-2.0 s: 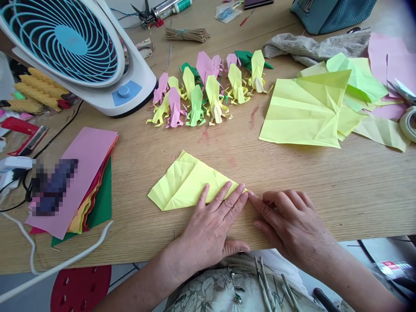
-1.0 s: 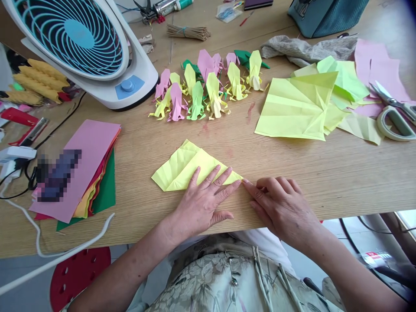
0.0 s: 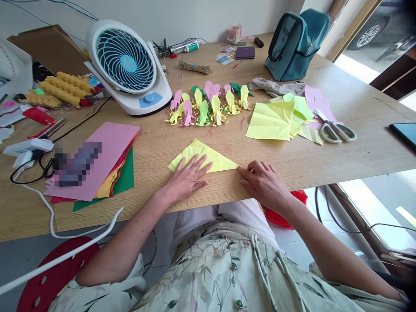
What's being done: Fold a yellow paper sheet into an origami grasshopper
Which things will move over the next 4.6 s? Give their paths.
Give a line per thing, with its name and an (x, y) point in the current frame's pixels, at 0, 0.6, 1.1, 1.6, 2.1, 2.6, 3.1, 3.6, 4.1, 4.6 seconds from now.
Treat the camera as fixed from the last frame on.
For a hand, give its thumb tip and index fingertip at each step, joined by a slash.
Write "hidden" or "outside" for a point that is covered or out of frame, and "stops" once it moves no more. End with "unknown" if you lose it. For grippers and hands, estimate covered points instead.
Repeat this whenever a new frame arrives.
folded yellow paper sheet: (200, 156) (199, 155) (204, 158) (194, 156) (204, 155) (207, 162) (210, 162) (208, 164) (216, 177) (203, 188)
left hand: (209, 184)/(213, 164) (210, 183)/(211, 162) (206, 171)/(202, 149) (218, 162)/(211, 147) (205, 162)/(205, 148) (186, 164)/(182, 148) (218, 199)/(218, 175) (195, 195)/(196, 176) (215, 207)/(219, 187) (192, 189)/(200, 182)
right hand: (243, 180)/(240, 171) (216, 186)/(220, 165) (217, 186)/(224, 165) (219, 186)/(224, 165) (218, 186)/(224, 165) (223, 194)/(230, 172) (208, 201)/(213, 174) (227, 198)/(230, 176) (241, 206)/(230, 198) (230, 218)/(215, 211)

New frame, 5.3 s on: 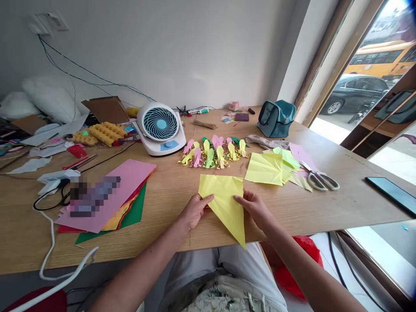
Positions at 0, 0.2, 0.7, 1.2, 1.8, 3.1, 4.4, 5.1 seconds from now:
folded yellow paper sheet: (226, 199) (228, 196) (224, 194) (223, 190) (222, 183) (222, 195) (224, 204) (224, 207)
left hand: (218, 195)/(219, 193) (220, 188)/(220, 185) (214, 188)/(213, 189) (212, 183)/(209, 187) (211, 180)/(206, 184) (220, 204)/(214, 208) (226, 203)/(222, 188) (201, 189)/(197, 178)
right hand: (235, 197)/(233, 199) (233, 196)/(234, 199) (228, 186)/(226, 191) (230, 182)/(230, 189) (230, 181)/(229, 180) (226, 190)/(228, 179) (229, 251)/(224, 229) (239, 249)/(229, 239)

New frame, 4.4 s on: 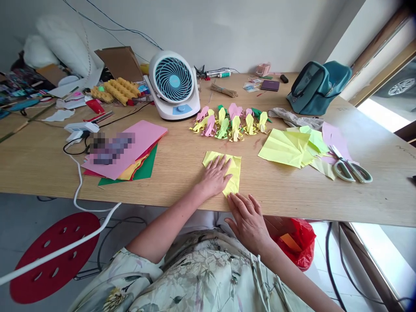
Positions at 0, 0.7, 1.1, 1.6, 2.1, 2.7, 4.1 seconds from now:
folded yellow paper sheet: (229, 175) (228, 178) (227, 187) (231, 162) (223, 138) (226, 143) (222, 137)
left hand: (232, 175)/(230, 160) (209, 157)/(205, 146) (221, 183)/(223, 188) (225, 153)/(221, 151) (207, 133)/(203, 133) (215, 142)/(216, 138) (205, 140)/(203, 134)
right hand: (227, 216)/(225, 197) (236, 216)/(228, 206) (238, 227)/(228, 219) (247, 171)/(251, 169) (235, 143)/(235, 137) (236, 142)/(236, 137) (240, 141)/(239, 137)

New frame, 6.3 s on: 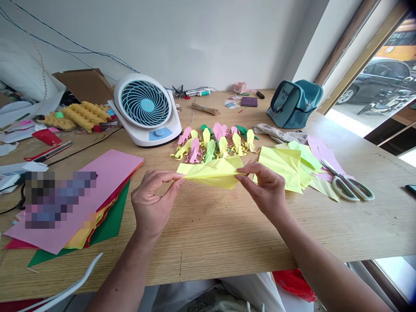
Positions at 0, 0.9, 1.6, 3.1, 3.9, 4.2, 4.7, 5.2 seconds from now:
folded yellow paper sheet: (213, 172) (207, 236) (216, 238) (218, 233) (218, 234) (220, 235) stops
left hand: (181, 179)/(183, 178) (202, 184)/(193, 182) (232, 203)/(231, 197) (224, 214)/(225, 196) (225, 212)/(226, 196) (227, 214)/(227, 196) stops
right hand: (238, 175)/(238, 175) (239, 239)/(243, 229) (234, 258)/(227, 241) (231, 253)/(224, 241) (233, 260)/(226, 248) (237, 273)/(230, 262) (240, 276)/(230, 266) (234, 274)/(227, 254)

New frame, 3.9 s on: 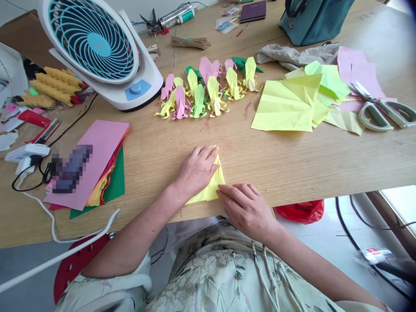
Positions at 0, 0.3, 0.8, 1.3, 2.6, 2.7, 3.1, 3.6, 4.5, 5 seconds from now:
left hand: (218, 164)/(218, 149) (220, 167)/(219, 149) (220, 169)/(219, 149) (221, 168)/(220, 149) (224, 163)/(221, 150) (224, 159)/(220, 148) (223, 143)/(217, 139) (225, 143)/(220, 136) (225, 143)/(220, 123) (225, 143)/(221, 122)
right hand: (225, 203)/(218, 195) (229, 213)/(222, 205) (232, 215)/(222, 209) (227, 213)/(218, 200) (225, 213)/(223, 201) (224, 213)/(223, 202) (226, 214)/(223, 206) (224, 178)/(219, 176) (243, 181)/(222, 183) (248, 208)/(226, 212)

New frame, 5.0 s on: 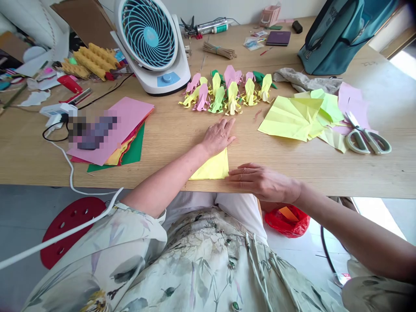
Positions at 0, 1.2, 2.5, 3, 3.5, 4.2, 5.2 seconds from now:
folded yellow paper sheet: (214, 167) (215, 165) (227, 153) (195, 150) (183, 157) (193, 169) (208, 186)
left hand: (233, 138)/(233, 120) (231, 128)/(229, 108) unknown
right hand: (243, 186)/(224, 188) (228, 188)/(221, 176) (240, 166)/(231, 165) (194, 160)/(195, 160) (199, 152)/(189, 149) (203, 157)/(203, 162) (205, 159)/(214, 172)

